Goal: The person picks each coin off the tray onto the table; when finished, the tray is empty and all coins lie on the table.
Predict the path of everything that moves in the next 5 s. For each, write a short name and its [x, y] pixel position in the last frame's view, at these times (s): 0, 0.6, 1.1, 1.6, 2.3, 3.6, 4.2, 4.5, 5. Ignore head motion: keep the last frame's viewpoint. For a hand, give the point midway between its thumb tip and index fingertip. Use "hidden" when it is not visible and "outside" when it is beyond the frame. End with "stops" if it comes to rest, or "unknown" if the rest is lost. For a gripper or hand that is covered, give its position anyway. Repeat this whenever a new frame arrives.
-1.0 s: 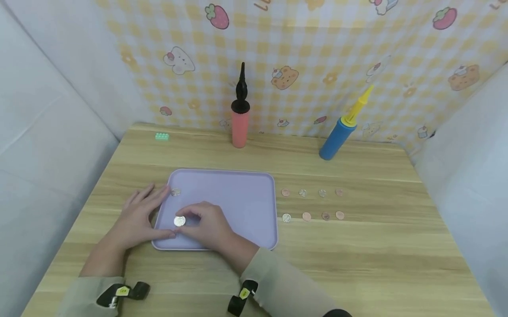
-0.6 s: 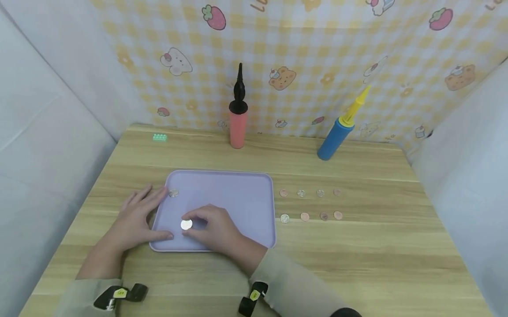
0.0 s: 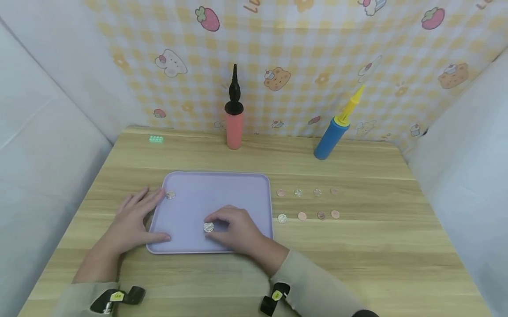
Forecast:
silver coin: [209, 227] [238, 227] [290, 217] [336, 213] [364, 215] hidden [356, 216] stops
right hand: [201, 231] [232, 230] [285, 221] [332, 216] [361, 216] [346, 212] [274, 199] [241, 201] [199, 205]

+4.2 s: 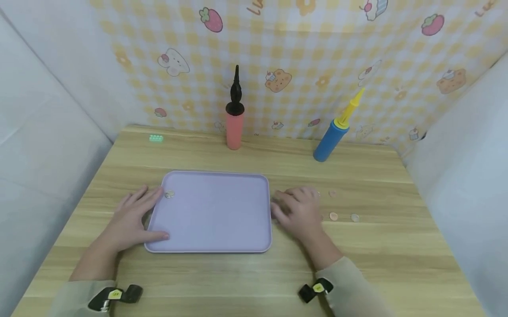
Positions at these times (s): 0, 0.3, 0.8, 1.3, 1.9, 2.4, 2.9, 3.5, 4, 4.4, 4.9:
silver coin: [169, 195] [169, 195] [169, 195] [169, 195] [170, 198] [170, 201] [165, 204] [169, 201] [189, 210] [202, 221] [249, 211]
right hand: [273, 200] [240, 201] [198, 204] [167, 203] [158, 202] [163, 203] [158, 205] [161, 202] [178, 212] [194, 224] [242, 212]

